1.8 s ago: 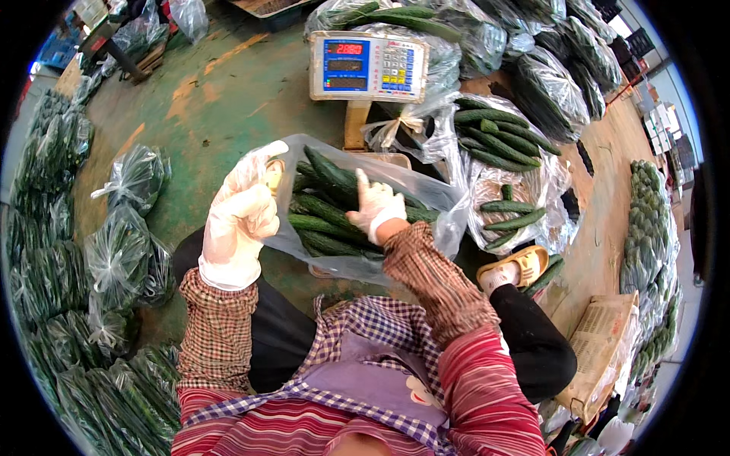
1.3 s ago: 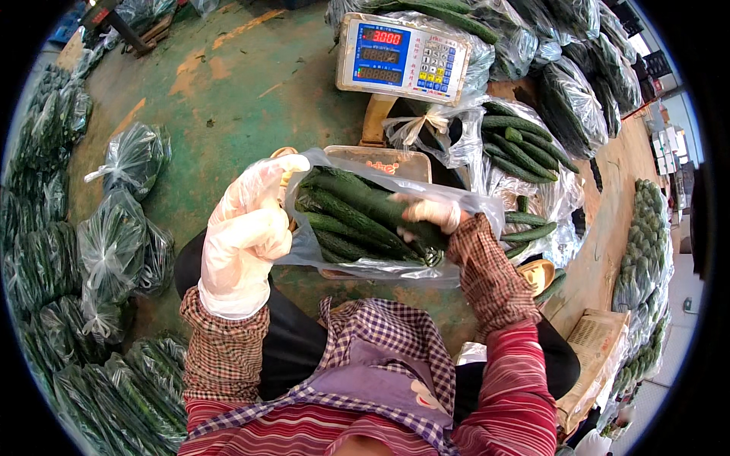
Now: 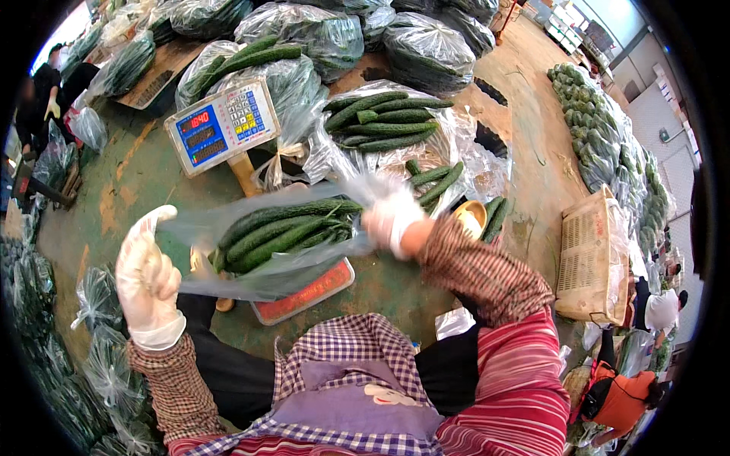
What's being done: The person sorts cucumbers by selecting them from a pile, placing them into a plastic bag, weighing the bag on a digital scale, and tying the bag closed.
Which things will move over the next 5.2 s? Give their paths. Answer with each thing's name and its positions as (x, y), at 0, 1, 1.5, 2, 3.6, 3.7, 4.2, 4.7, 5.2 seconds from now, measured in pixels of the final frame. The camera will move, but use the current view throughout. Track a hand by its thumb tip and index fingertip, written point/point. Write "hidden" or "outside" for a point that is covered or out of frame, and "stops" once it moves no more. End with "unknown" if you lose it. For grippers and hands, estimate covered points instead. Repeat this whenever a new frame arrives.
clear plastic bag of cucumbers: (279, 242) (305, 254) (301, 256) (304, 254) (310, 254) (311, 255) (298, 257) stops
red-handled knife: hidden (489, 253) (489, 253) (489, 253) (489, 253) (489, 253) (489, 253) (498, 222) (505, 191)
long bumpy cucumber: hidden (394, 127) (394, 127) (399, 140) (421, 200) (425, 200) (406, 179) (362, 187) (356, 197)
left hand: (144, 228)/(162, 210) (199, 219)/(206, 209) (228, 205)/(231, 203) (233, 199)/(234, 192) (235, 204)/(244, 196) (235, 205)/(243, 198) (349, 250)/(344, 224) (344, 248)/(335, 240) (334, 248)/(327, 237)
right hand: (378, 229)/(382, 227) (411, 201)/(410, 189) (387, 128)/(411, 155) (391, 143)/(398, 141) (416, 192)/(418, 188) (424, 190)/(429, 188) (398, 190)/(374, 147) (493, 228)/(498, 229) (487, 211)/(488, 205)

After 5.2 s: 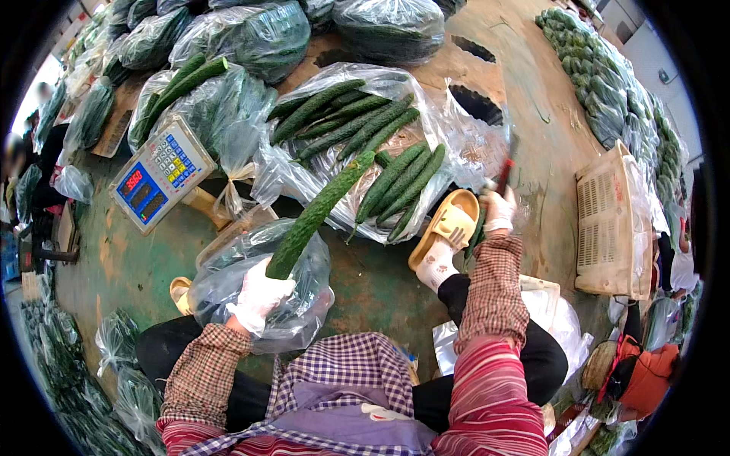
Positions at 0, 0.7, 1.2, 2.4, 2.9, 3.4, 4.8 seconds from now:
clear plastic bag of cucumbers: (265, 291) (265, 291) (265, 291) (253, 283) (273, 280) (279, 283) (202, 316)
red-handled knife: (505, 171) (378, 193) (515, 227) hidden (495, 243) stops
long bumpy cucumber: (314, 217) (291, 221) (284, 232) (226, 49) (193, 52) stops
green cucumber: hidden hidden hidden hidden (387, 135) (403, 132) (195, 339)
left hand: (293, 283)/(288, 268) (284, 283)/(281, 269) (285, 291)/(282, 279) (178, 293)/(174, 253) (184, 297)/(185, 274) (188, 277)/(187, 257) (117, 360)/(121, 317)
right hand: (487, 196)/(489, 188) (385, 219)/(393, 214) (491, 229)/(494, 230) (216, 40)/(215, 44) (343, 151)/(367, 135) (377, 143)/(398, 134) (224, 319)/(188, 301)

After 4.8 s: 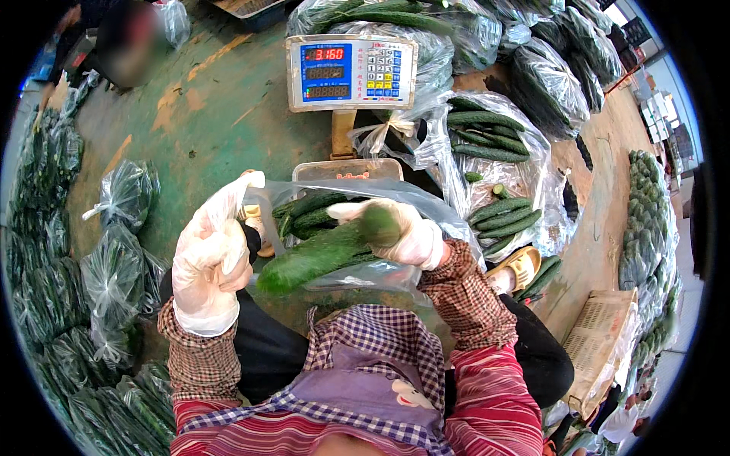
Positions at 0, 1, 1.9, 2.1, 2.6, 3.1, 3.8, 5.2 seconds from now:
clear plastic bag of cucumbers: (354, 234) (395, 218) (383, 236) (388, 245) (388, 245) (388, 245) (388, 245) (376, 237)
thick speckled cucumber: (493, 154) (483, 173) (529, 202) (497, 194) (467, 199) (447, 202) (464, 215) (392, 257)
left hand: (227, 236)/(249, 180) (325, 168)/(309, 151) (348, 201)/(353, 167) (417, 273)/(425, 213) (387, 262)/(384, 238) (373, 255)/(374, 232) (377, 245)/(374, 190) (296, 239)/(307, 208)
right hand: (369, 248)/(342, 210) (482, 178)/(477, 167) (510, 244)/(465, 202) (475, 250)/(439, 184) (511, 196)/(504, 152) (507, 168)/(497, 152) (473, 211)/(453, 185) (479, 194)/(464, 184)

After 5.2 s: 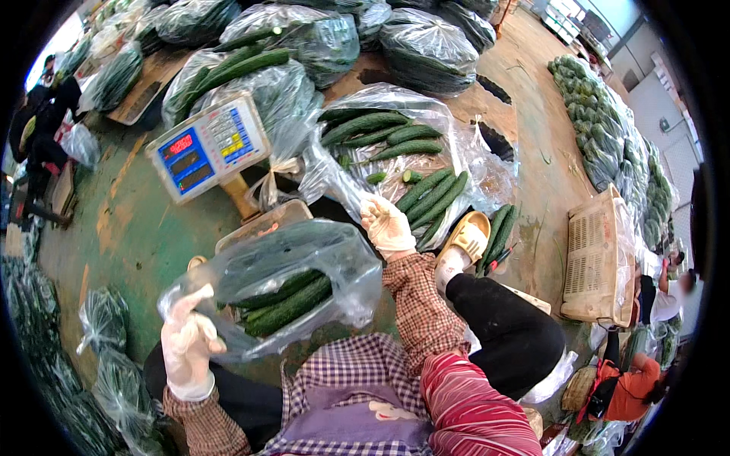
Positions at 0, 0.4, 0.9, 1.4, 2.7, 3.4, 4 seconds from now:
clear plastic bag of cucumbers: (279, 291) (294, 274) (293, 279) (278, 293) stops
thick cucumber with a yellow blemish: (413, 133) (416, 120) (421, 122) hidden hidden hidden (606, 381)
slender curved cucumber: (406, 149) (429, 151) (405, 178) (369, 269) hidden hidden (409, 279)
left hand: (193, 322)/(204, 292) (218, 286)/(227, 275) (219, 295)/(222, 272) (227, 299)/(238, 276) (339, 295)/(325, 224) (298, 254)/(346, 214) (411, 72)/(424, 145)
right hand: (384, 198)/(366, 196) (398, 140)/(440, 144) (431, 168)/(426, 154) (423, 336)/(382, 225) (349, 371)/(327, 312) (357, 384)/(325, 314) (383, 324)/(369, 258)

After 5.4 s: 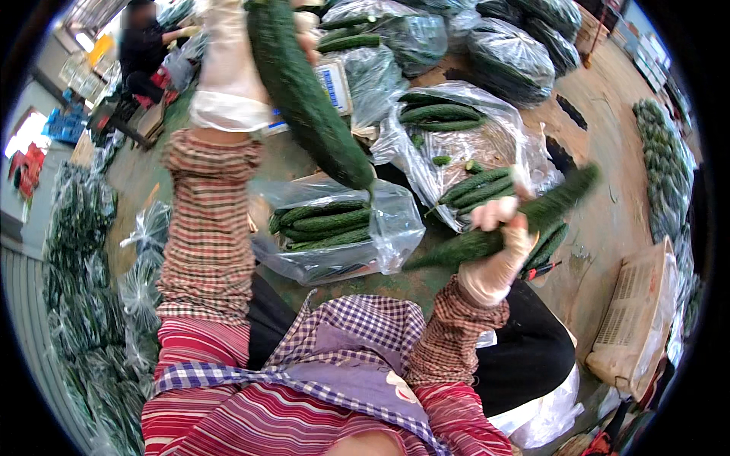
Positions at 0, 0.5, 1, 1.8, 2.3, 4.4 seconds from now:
red-handled knife: (542, 270) (542, 270) (542, 270) (555, 207) (485, 169) hidden
thick cucumber with a yellow blemish: (302, 97) (231, 159) (313, 83) (433, 189) (438, 196) (484, 184)
slender curved cucumber: (513, 226) (320, 227) (330, 227) hidden hidden hidden
left hand: outside/(320, 1) (135, 113)/(206, 101) outside/(357, 29) (477, 163)/(476, 168) (476, 169)/(474, 175) (464, 197)/(463, 141)
right hand: (497, 221)/(504, 178) (342, 229)/(331, 217) (545, 163)/(537, 144) (539, 225)/(548, 208) (493, 189)/(493, 163) (470, 209)/(459, 226)

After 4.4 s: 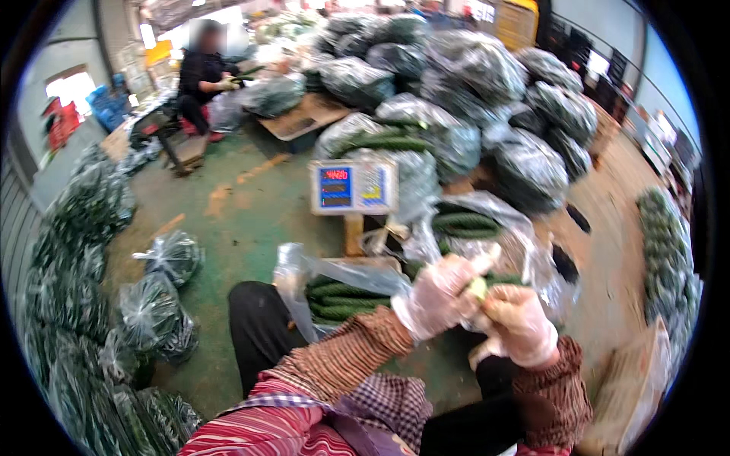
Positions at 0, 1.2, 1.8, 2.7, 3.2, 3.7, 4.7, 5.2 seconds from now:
thick cucumber with a yellow blemish: (493, 285) (473, 277) (513, 288) (393, 136) stops
long dark cucumber with a stem: (465, 220) (465, 220) (465, 220) (465, 220) (466, 222) (469, 234) (392, 261) (364, 250)
thin green cucumber: (468, 233) (468, 233) (468, 233) (468, 233) (472, 236) (472, 247) (431, 238) (448, 271)
left hand: (484, 291)/(487, 253) (419, 211)/(410, 180) (444, 227)/(463, 197) (283, 256)/(274, 229) (285, 259)/(288, 230) (279, 251)/(284, 224) (400, 277)/(401, 263) (367, 263)/(384, 258)
right hand: (487, 300)/(478, 311) (458, 295)/(456, 276) (504, 289)/(505, 286) (417, 212)/(416, 210) (438, 224)/(459, 244) (429, 272)/(442, 262) (416, 299)/(412, 277) (443, 282)/(431, 286)

